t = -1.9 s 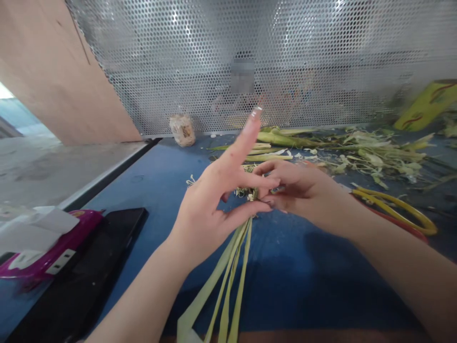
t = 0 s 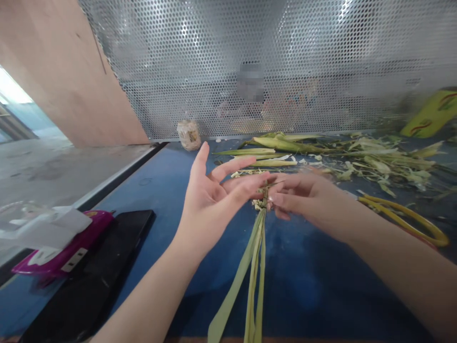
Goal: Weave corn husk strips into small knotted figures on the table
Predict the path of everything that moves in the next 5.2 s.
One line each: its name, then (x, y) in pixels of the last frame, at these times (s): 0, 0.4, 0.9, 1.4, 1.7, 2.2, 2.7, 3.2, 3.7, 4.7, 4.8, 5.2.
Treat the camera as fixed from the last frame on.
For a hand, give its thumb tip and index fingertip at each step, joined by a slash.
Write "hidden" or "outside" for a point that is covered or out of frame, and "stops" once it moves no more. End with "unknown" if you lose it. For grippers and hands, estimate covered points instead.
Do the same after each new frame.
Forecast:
knotted corn husk figure with long green strips: (258, 227) (255, 237) (251, 235) (247, 275) (246, 282) (244, 264) (239, 268) (232, 269) (257, 229) (265, 232) (275, 233) (278, 235)
left hand: (259, 180)/(219, 132) (271, 203)/(266, 161) (266, 198)/(258, 139) (270, 220)/(314, 191) (274, 219)/(309, 209) (270, 208)/(247, 138) (263, 204)/(245, 142) (262, 205)/(251, 151) (264, 195)/(248, 160) (271, 200)/(253, 165) (272, 201)/(250, 164) (271, 200)/(246, 160)
right hand: (268, 198)/(270, 207) (273, 185)/(276, 195) (270, 189)/(273, 197) (270, 197)/(274, 199) (271, 198)/(274, 206) (276, 190)/(275, 197) (278, 188)/(274, 197) (276, 190)/(274, 194) (279, 191)/(277, 202) (288, 208)/(271, 203) (292, 198)/(278, 196) (287, 192)/(284, 197)

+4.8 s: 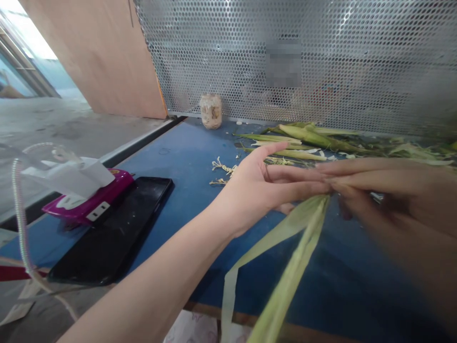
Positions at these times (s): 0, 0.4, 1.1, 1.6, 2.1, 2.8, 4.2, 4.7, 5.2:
knotted corn husk figure with long green strips: (311, 221) (318, 224) (314, 224) (302, 224) (297, 226) (290, 227) (303, 226) (307, 228) (314, 226)
left hand: (327, 184)/(291, 143) (326, 183)/(286, 138) (321, 188)/(287, 145) (323, 192)/(289, 149) (317, 192)/(288, 146) (308, 192)/(285, 144) (316, 184)/(275, 146) (315, 183)/(280, 149) (315, 185)/(277, 155)
right hand: (338, 187)/(322, 183) (340, 179)/(332, 184) (328, 176)/(333, 191) (324, 185)/(323, 192) (320, 184)/(318, 189) (311, 184)/(311, 188) (319, 181)/(312, 183) (319, 181)/(314, 182) (324, 178)/(318, 181)

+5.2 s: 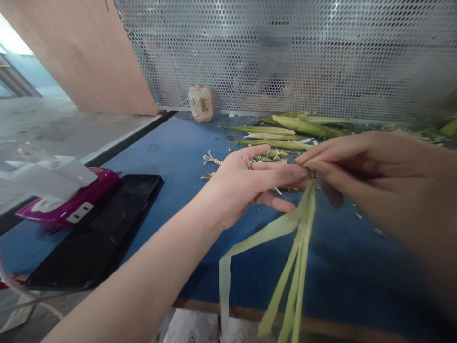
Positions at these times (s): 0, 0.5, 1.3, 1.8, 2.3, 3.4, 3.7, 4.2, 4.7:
knotted corn husk figure with long green strips: (305, 215) (305, 217) (305, 218) (305, 218) (303, 217) (281, 219) (283, 216) (276, 210) (258, 209)
left hand: (304, 173)/(268, 144) (305, 176)/(265, 144) (303, 174)/(274, 141) (305, 174)/(276, 142) (306, 173)/(284, 144) (301, 180)/(265, 119) (303, 179)/(277, 131) (303, 172)/(304, 185) (301, 173)/(302, 151)
right hand: (314, 165)/(307, 168) (312, 167)/(304, 170) (312, 167)/(304, 173) (310, 166)/(302, 174) (310, 167)/(306, 173) (320, 190)/(302, 178) (332, 192)/(305, 175) (326, 179)/(299, 178) (329, 177)/(299, 165)

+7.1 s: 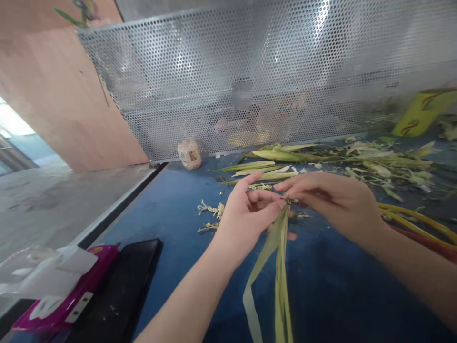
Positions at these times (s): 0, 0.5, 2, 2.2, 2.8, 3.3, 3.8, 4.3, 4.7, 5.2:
knotted corn husk figure with long green strips: (281, 233) (286, 237) (276, 238) (274, 237) (263, 244) (255, 266) (259, 257) (258, 262) (262, 256) (268, 252)
left hand: (291, 201)/(264, 172) (293, 203)/(266, 171) (288, 206)/(281, 189) (287, 203)/(281, 187) (289, 209)/(271, 182) (282, 209)/(263, 178) (287, 208)/(264, 179) (281, 207)/(263, 176) (286, 206)/(263, 176) (290, 210)/(263, 180)
right hand: (292, 192)/(286, 197) (291, 192)/(287, 196) (315, 209)/(292, 208) (311, 206)/(292, 206) (299, 208)/(290, 210) (289, 203)/(282, 206) (290, 205)/(284, 209) (291, 199)/(280, 194) (290, 200)/(281, 198) (294, 197)/(290, 194)

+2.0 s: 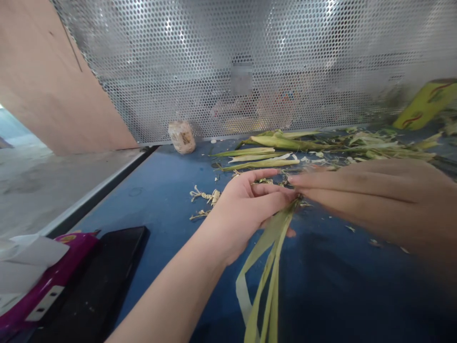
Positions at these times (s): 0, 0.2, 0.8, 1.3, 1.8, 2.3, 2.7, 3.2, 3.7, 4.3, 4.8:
knotted corn husk figure with long green strips: (281, 229) (278, 227) (264, 235) (255, 260) (259, 250) (258, 255) (263, 249) (270, 244) (278, 227) stops
left hand: (297, 193)/(286, 174) (295, 189)/(286, 173) (298, 196)/(275, 166) (289, 196)/(266, 161) (295, 196)/(267, 162) (289, 194)/(267, 158) (295, 193)/(267, 158) (299, 197)/(267, 163) (290, 184)/(263, 155) (292, 186)/(260, 153) (290, 183)/(263, 157)
right hand: (335, 197)/(303, 196) (329, 193)/(302, 193) (312, 195)/(298, 198) (297, 190)/(289, 193) (298, 192)/(291, 197) (300, 185)/(287, 178) (299, 186)/(288, 184) (304, 183)/(299, 179) (306, 181)/(297, 180) stops

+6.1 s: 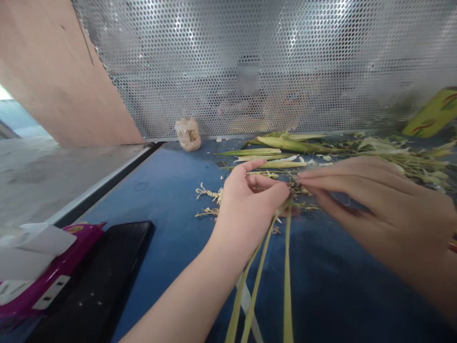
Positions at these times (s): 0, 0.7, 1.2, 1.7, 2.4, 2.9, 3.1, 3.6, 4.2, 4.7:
knotted corn husk figure with long green strips: (271, 230) (283, 225) (291, 225) (285, 230) (291, 226) (297, 225) (297, 225) (289, 221) (281, 212) (288, 223)
left hand: (293, 184)/(268, 160) (288, 186)/(272, 160) (282, 190)/(269, 167) (275, 195)/(268, 173) (278, 188)/(264, 167) (290, 186)/(258, 162) (290, 186)/(256, 158) (276, 180)/(256, 159) (282, 181)/(267, 164) (293, 177)/(274, 157)
right hand: (313, 187)/(304, 186) (312, 185)/(302, 185) (306, 188)/(297, 195) (296, 191)/(292, 201) (295, 191)/(290, 200) (296, 186)/(293, 193) (296, 185)/(294, 190) (295, 185)/(295, 192) (294, 186)/(293, 191) (298, 194)/(288, 184)

